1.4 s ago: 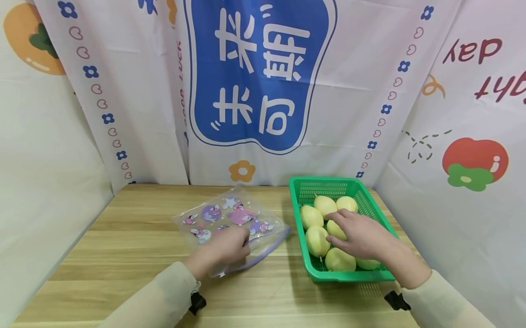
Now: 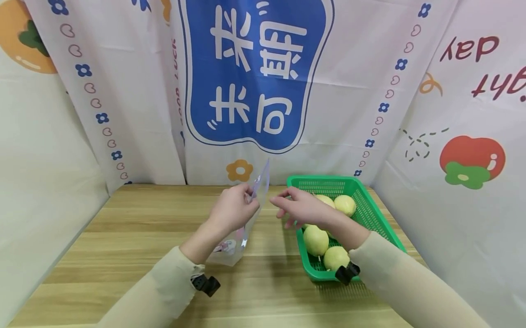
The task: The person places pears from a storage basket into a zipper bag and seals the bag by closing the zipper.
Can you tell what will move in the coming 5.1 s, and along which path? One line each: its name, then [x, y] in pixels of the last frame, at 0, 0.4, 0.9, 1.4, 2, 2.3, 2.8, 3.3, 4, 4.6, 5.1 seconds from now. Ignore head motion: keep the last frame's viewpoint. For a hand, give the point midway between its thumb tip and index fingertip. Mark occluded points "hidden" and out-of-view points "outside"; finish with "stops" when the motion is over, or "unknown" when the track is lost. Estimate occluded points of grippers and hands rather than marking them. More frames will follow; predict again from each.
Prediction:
clear zipper bag with purple trim: [238, 230] [250, 227] [246, 222] [245, 216] [247, 223] stops
yellow pear: [333, 227] [333, 227] [333, 227] [333, 227] [333, 227] [333, 227] [333, 227] [333, 227] [333, 223] [311, 184] [289, 167]
left hand: [247, 201] [251, 201] [235, 183] [217, 177] [220, 178] [231, 182] [234, 179] [235, 181] [235, 180] [234, 180] [240, 183]
right hand: [267, 201] [261, 202] [268, 200] [276, 200] [279, 203] [274, 200] [284, 184] [324, 215] [321, 221] [301, 181] [283, 163]

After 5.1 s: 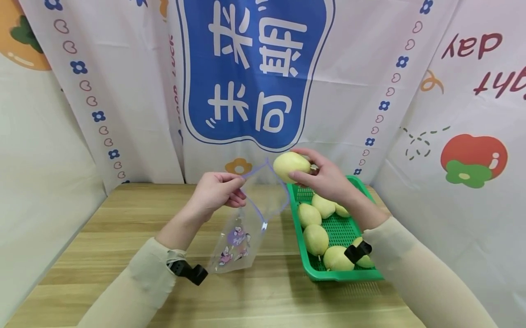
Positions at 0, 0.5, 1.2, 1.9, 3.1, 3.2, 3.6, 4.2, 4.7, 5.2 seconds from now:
yellow pear: [291, 168] [270, 188] [260, 219] [242, 235] [243, 237] [243, 237] [244, 237] stops
yellow pear: [342, 210] [342, 210] [342, 210] [342, 210] [342, 207] [342, 208] [345, 215] [345, 219] [333, 184] [308, 164]
right hand: [283, 162] [260, 184] [256, 198] [292, 175] [329, 201] [331, 202] [334, 211] [329, 215] [321, 180] [301, 161]

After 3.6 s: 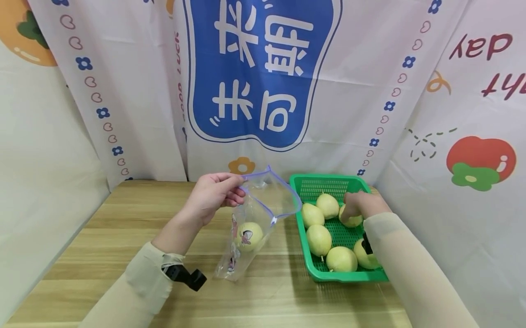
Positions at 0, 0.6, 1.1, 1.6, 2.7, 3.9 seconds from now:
yellow pear: [250, 236] [251, 237] [251, 236] [252, 237] [239, 236] [237, 235]
yellow pear: [350, 216] [349, 220] [338, 184] [315, 164] [264, 227] [262, 236]
yellow pear: [327, 206] [327, 206] [327, 206] [327, 206] [327, 206] [338, 212]
right hand: [337, 211] [333, 215] [325, 180] [305, 161] [275, 189] [323, 199]

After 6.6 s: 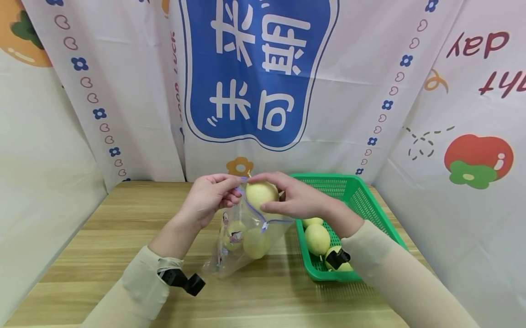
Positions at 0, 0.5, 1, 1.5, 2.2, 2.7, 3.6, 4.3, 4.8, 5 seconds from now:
clear zipper bag with purple trim: [245, 230] [240, 224] [235, 218] [237, 220] [236, 220] [236, 220] [236, 220] [235, 221] [233, 220] [230, 217]
yellow pear: [233, 236] [228, 232] [214, 246] [215, 244] [214, 244] [214, 244] [215, 244] [215, 244] [213, 243] [210, 245]
yellow pear: [256, 242] [251, 239] [242, 236] stops
yellow pear: [262, 196] [247, 220] [222, 217] [224, 217] [222, 217] [222, 217] [223, 217] [223, 218] hidden hidden
yellow pear: [312, 221] [312, 221] [312, 221] [312, 221] [309, 214] [310, 212] [317, 183] [283, 173] [245, 196] [224, 222]
left hand: [235, 182] [229, 174] [223, 169] [224, 173] [223, 174] [223, 175] [223, 177] [223, 175] [218, 169] [212, 165]
right hand: [248, 195] [246, 197] [281, 178] [299, 192] [296, 208] [298, 209] [308, 175] [273, 168] [241, 186] [249, 178]

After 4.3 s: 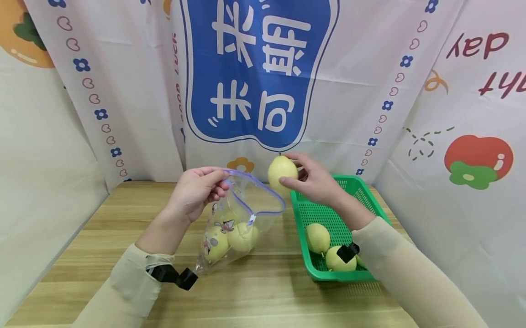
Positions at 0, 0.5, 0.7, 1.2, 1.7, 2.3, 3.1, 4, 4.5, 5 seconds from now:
yellow pear: [283, 173] [245, 196] [224, 221] stops
yellow pear: [318, 238] [318, 238] [318, 238] [318, 238] [318, 238] [317, 239] [319, 238] [319, 186] [294, 172] [253, 182]
left hand: [223, 175] [218, 169] [213, 166] [213, 167] [214, 170] stops
right hand: [273, 168] [241, 186] [250, 178] [294, 177] [302, 201] [300, 228] [304, 235] [308, 180] [284, 168] [243, 183]

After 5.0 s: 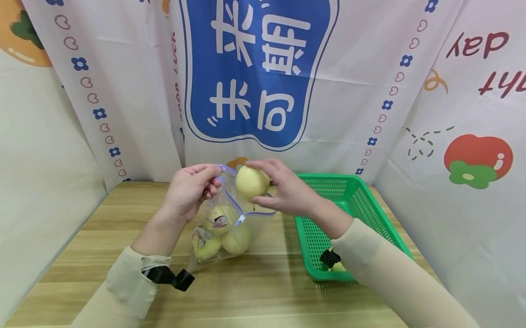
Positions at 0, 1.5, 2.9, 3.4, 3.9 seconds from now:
yellow pear: [252, 182] [236, 232] stops
yellow pear: [364, 254] [364, 254] [363, 250] [341, 217] [319, 179]
right hand: [242, 183] [323, 222] [346, 245] [327, 211] [309, 174]

